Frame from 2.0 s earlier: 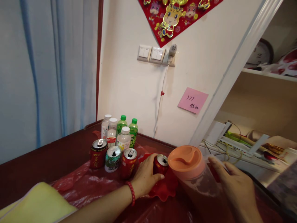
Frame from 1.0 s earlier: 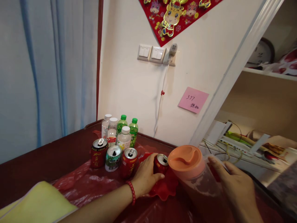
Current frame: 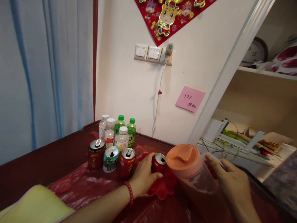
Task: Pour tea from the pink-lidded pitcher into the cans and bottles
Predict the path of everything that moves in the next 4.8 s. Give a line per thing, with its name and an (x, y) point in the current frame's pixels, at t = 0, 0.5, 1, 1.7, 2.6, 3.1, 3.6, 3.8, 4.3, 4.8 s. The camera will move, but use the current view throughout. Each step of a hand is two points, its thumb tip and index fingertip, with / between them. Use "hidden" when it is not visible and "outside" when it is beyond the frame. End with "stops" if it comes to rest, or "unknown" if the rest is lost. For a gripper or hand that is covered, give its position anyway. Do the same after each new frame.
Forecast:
pink-lidded pitcher: (195, 180) (195, 180) (197, 178) (237, 173) (240, 176) stops
red drink can: (159, 164) (159, 164) (159, 164) (159, 162) (158, 162) (158, 161) (160, 155) (159, 154) (159, 160) (166, 161)
left hand: (159, 176)/(157, 155) (159, 175)/(157, 155) (159, 175)/(158, 155) (162, 168)/(158, 153) (163, 168)/(157, 151) (163, 166)/(156, 150) (164, 160)/(156, 142) (163, 159)/(156, 142) (163, 166)/(157, 150) (166, 167)/(159, 148)
right hand: (207, 155)/(213, 170) (206, 155)/(210, 168) (209, 154)/(212, 167) (227, 152)/(227, 168) (233, 160)/(226, 173) (239, 164)/(223, 170) (258, 167)/(248, 169) outside/(292, 181) outside (181, 162)/(185, 159)

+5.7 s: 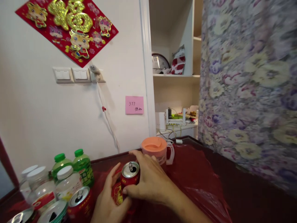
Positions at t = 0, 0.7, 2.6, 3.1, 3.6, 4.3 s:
red drink can: (130, 180) (168, 140) (180, 152) stops
left hand: (130, 189)/(118, 164) (123, 183)/(114, 165) (84, 176)/(81, 164) (64, 180)/(71, 175) (72, 185)/(78, 177) (48, 175)/(52, 164)
right hand: (125, 194)/(130, 153) (165, 137)/(169, 115) unknown

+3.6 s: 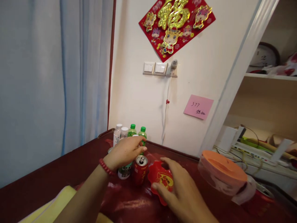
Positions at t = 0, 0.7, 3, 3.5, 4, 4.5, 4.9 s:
pink-lidded pitcher: (220, 182) (220, 182) (218, 177) (216, 178) (216, 179) (212, 174) (213, 178)
red drink can: (140, 170) (144, 164) (171, 169) (170, 170) (170, 169) (167, 166) (166, 167)
left hand: (145, 146)/(147, 143) (141, 132)/(142, 126) (172, 174)/(165, 151) (171, 173)/(165, 153) (170, 176)/(166, 155) (167, 174)/(164, 153) (167, 175)/(161, 153)
right hand: (157, 183)/(159, 160) (142, 165)/(150, 146) (249, 170)/(241, 180) (252, 174)/(243, 187) (253, 175)/(243, 189) (247, 168)/(244, 185) (249, 165)/(248, 184)

